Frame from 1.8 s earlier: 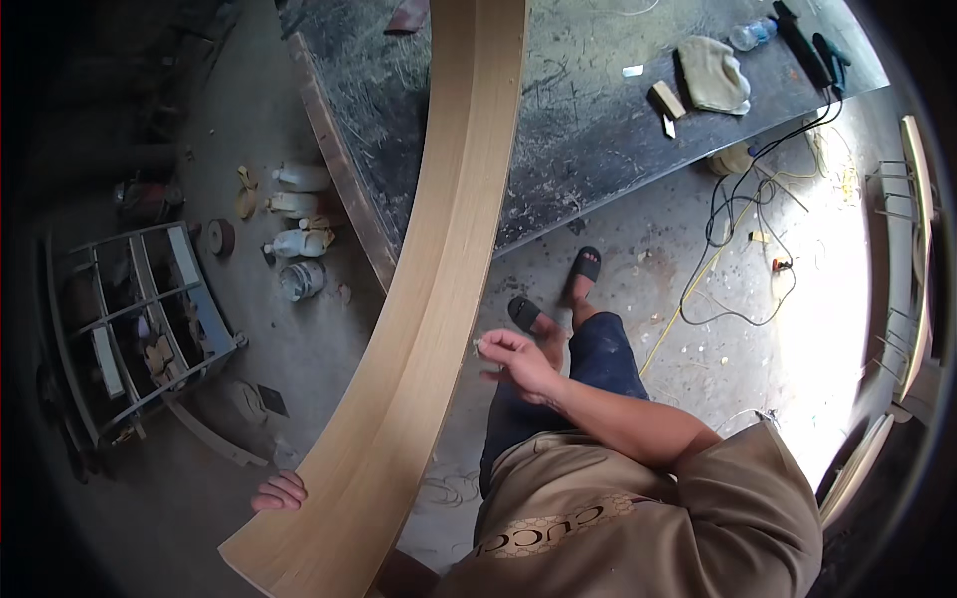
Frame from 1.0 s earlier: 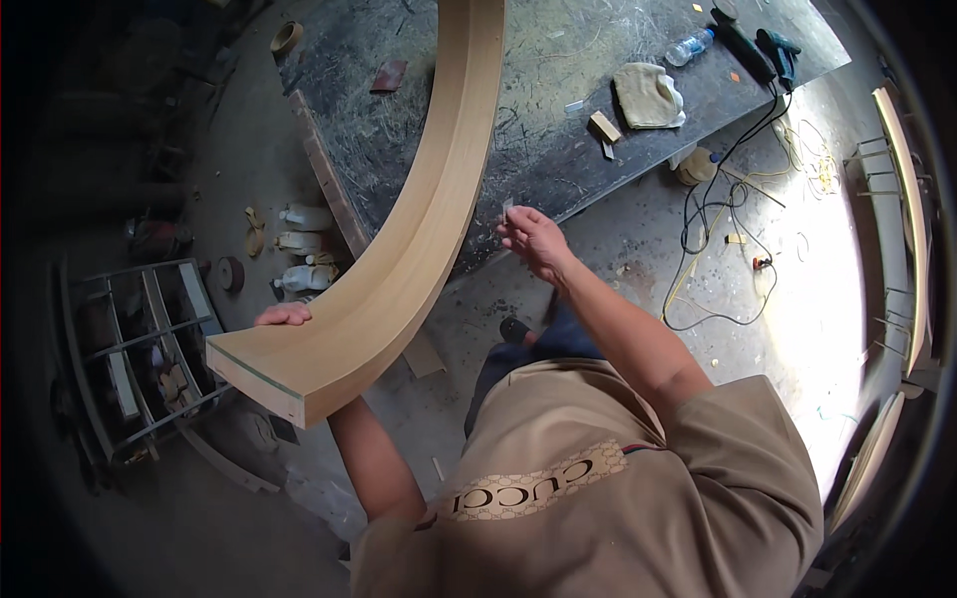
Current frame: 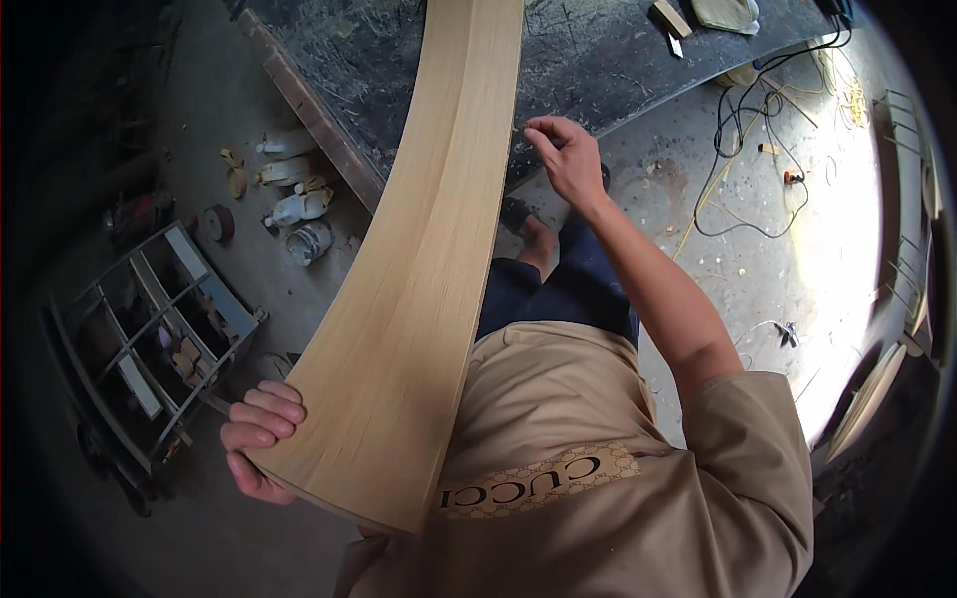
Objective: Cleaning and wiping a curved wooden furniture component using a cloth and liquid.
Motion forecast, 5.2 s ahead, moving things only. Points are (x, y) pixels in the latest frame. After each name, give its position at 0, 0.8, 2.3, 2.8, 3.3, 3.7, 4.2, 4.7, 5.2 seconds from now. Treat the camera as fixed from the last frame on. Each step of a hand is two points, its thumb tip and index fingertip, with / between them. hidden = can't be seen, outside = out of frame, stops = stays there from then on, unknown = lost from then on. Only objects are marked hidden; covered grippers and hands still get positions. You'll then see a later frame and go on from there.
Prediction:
curved wooden panel: (446, 209) (436, 242) (437, 256) (431, 262) (425, 270) (427, 256) (447, 232) (447, 232) (447, 246)
small metal scraper blade: (522, 126) (486, 223) (493, 250) (479, 287) (471, 345) (472, 394) (513, 130) (517, 146) (505, 180)
left hand: (231, 461)/(270, 443) (234, 469)/(272, 449) (236, 471)/(274, 445) (242, 471)/(282, 445) (257, 466)/(296, 441) (261, 463)/(300, 435) (257, 467)/(295, 443) (253, 470)/(292, 444) (268, 467)/(306, 441)
right hand: (530, 130)/(532, 123) (499, 233)/(499, 221) (506, 261)/(508, 254) (496, 297)/(496, 290) (488, 356)/(489, 346) (493, 385)/(489, 373) (522, 137)/(521, 125) (525, 154)/(524, 146) (515, 184)/(513, 175)

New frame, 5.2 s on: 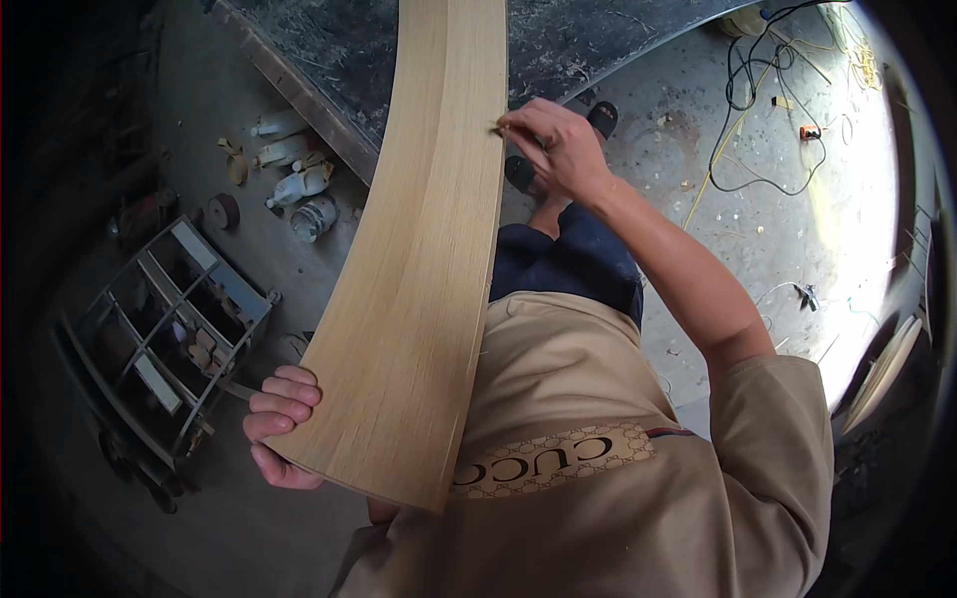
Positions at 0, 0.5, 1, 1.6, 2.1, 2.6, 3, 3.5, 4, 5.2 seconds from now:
curved wooden panel: (434, 202) (423, 234) (402, 261) (398, 259) (399, 261) (423, 237) (415, 248) (403, 256) (397, 266) (416, 234)
small metal scraper blade: (498, 129) (470, 324) (451, 432) (451, 453) (485, 414) (475, 292) (456, 416) (456, 424) (454, 476) (465, 444)
left hand: (256, 455)/(290, 426) (263, 443)/(295, 413) (269, 432)/(298, 401) (276, 421)/(304, 391) (278, 422)/(308, 395) (271, 421)/(300, 397) (272, 418)/(301, 394) (280, 418)/(309, 392) stops
right hand: (509, 132)/(506, 123) (485, 338)/(484, 326) (463, 447)/(462, 436) (466, 467)/(463, 461) (494, 413)/(497, 405) (488, 309)/(488, 295) (471, 438)/(472, 426) (474, 441)/(477, 437) (468, 482)/(463, 475) (482, 451)/(485, 445)

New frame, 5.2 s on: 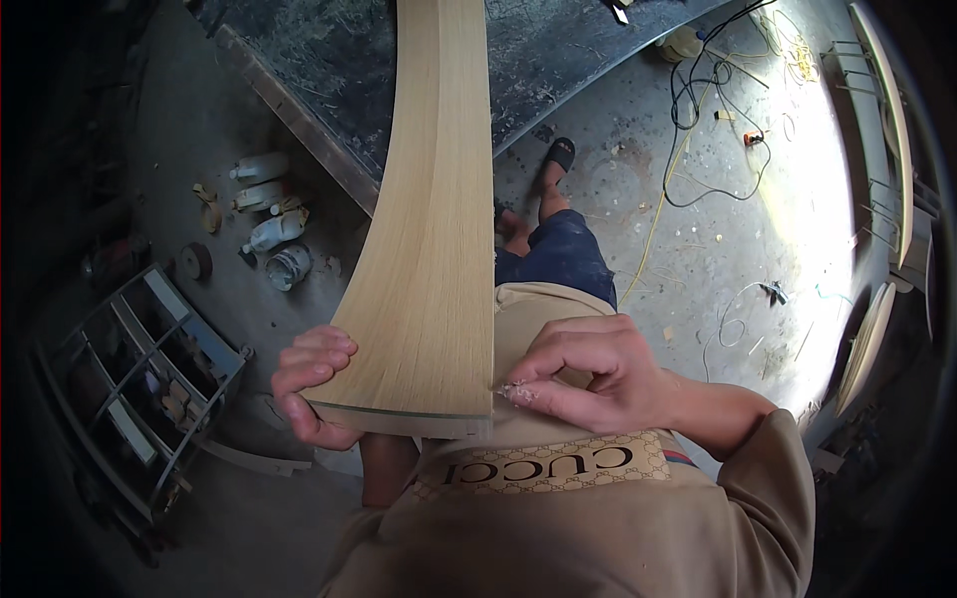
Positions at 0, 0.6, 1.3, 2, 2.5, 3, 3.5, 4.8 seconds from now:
curved wooden panel: (437, 202) (430, 211) (423, 156) (444, 82) (451, 89) (445, 104) (434, 124) (456, 98)
small metal scraper blade: (501, 390) (503, 427) (584, 145) hidden hidden hidden hidden hidden
left hand: (288, 405)/(325, 371) (295, 399)/(330, 365) (289, 380)/(323, 344) (274, 438)/(248, 395) (356, 400)/(300, 418) (342, 416)/(290, 424) (358, 426)/(303, 438) (401, 458)/(339, 446)
right hand: (519, 395)/(522, 387) (520, 437)/(527, 429) (579, 147)/(577, 140) (643, 62)/(647, 71) (644, 54)/(651, 65) (594, 97)/(595, 93) (528, 157)/(526, 153) (546, 114)/(544, 111)

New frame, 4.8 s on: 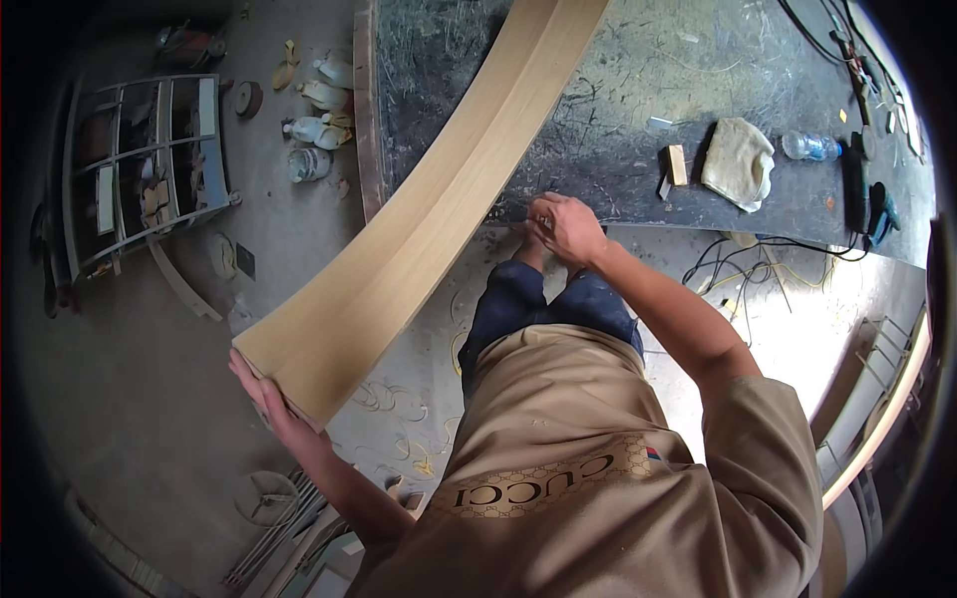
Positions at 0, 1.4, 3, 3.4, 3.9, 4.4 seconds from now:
curved wooden panel: (453, 182) (501, 144) (457, 89) (510, 122) (464, 154) (413, 193)
left hand: (259, 385)/(236, 352) (721, 464)/(789, 456) (213, 299)/(209, 291) (243, 329)/(213, 329) (239, 337)/(211, 334) (210, 386)/(195, 336)
right hand: (530, 226)/(534, 221) (886, 426)/(893, 407) unknown

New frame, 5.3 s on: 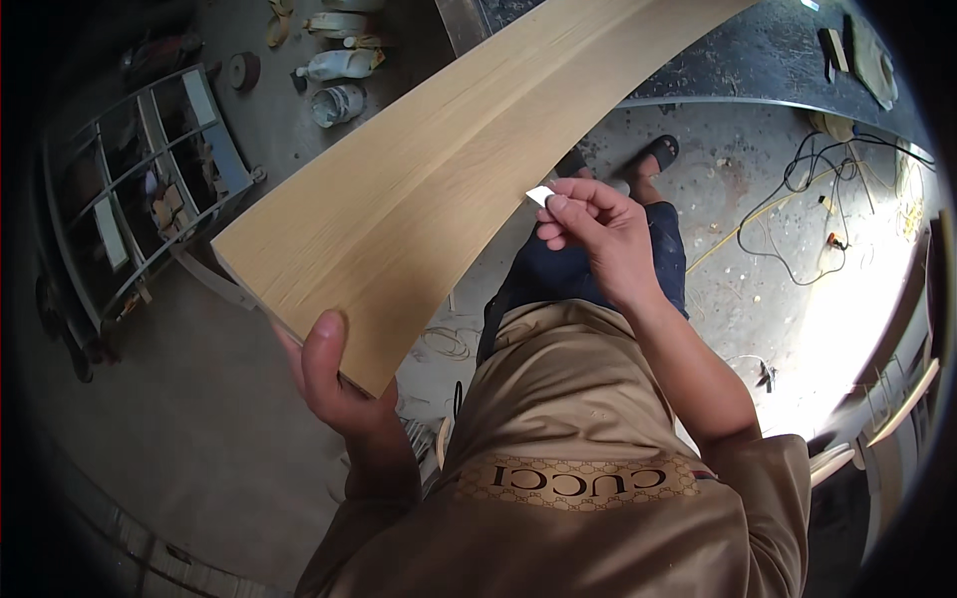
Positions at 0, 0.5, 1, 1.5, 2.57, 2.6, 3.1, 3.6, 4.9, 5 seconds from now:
curved wooden panel: (486, 132) (453, 163) (441, 164) (429, 179) (505, 101) (508, 97) (526, 78) (561, 50) (548, 53) (546, 55)
small metal scraper blade: (540, 194) (514, 187) (472, 233) (421, 306) (669, 163) (671, 159) (670, 107) (725, 65) (645, 73) (643, 81)
left hand: (366, 315)/(326, 299) (377, 315)/(320, 307) (379, 311)/(328, 301) (388, 313)/(319, 292) (219, 356)/(228, 258) (213, 355)/(225, 256) (204, 223)/(216, 151) (236, 139)/(280, 143) (207, 200)/(272, 178) (208, 197)/(274, 177)
right hand: (558, 197)/(545, 185) (526, 192)/(519, 177) (487, 241)/(479, 222) (441, 317)/(425, 297) (682, 168)/(663, 166) (687, 162)/(668, 162) (686, 114)/(675, 108) (727, 73)/(726, 70) (651, 92)/(659, 78) (650, 98)/(659, 84)

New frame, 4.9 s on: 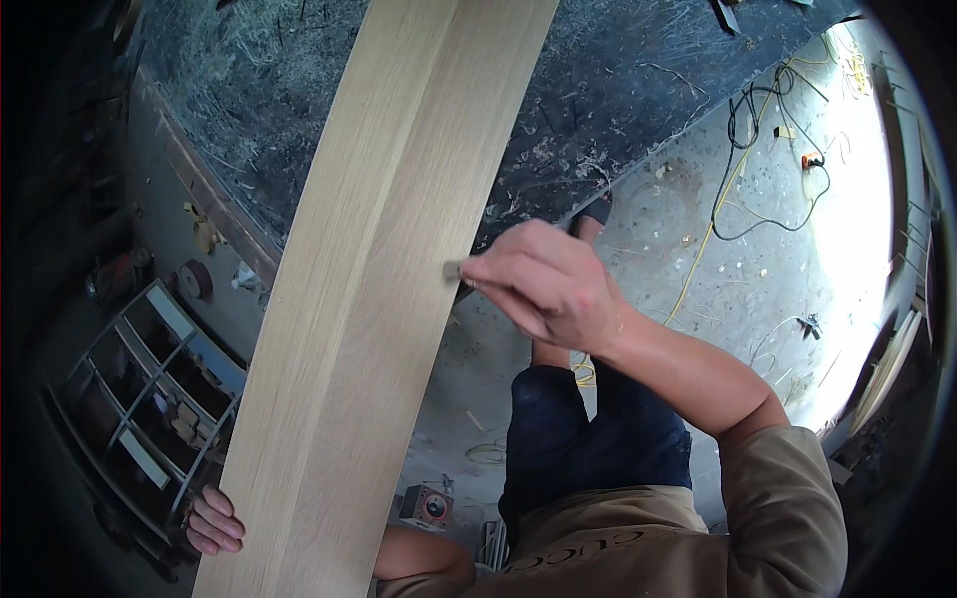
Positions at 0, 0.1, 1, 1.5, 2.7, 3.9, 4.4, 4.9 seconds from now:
curved wooden panel: (381, 247) (380, 252) (391, 217) (423, 116) (446, 47) (447, 29) stops
small metal scraper blade: (453, 271) (454, 287) (522, 271) (710, 163) outside outside outside outside
left hand: (201, 551)/(224, 547) (201, 553)/(224, 548) (205, 511)/(200, 494) (237, 443)/(212, 401) (78, 388)/(79, 415) unknown
right hand: (477, 284)/(472, 269) (479, 296)/(474, 281) (536, 289)/(538, 274) (714, 175)/(711, 169) outside outside outside outside

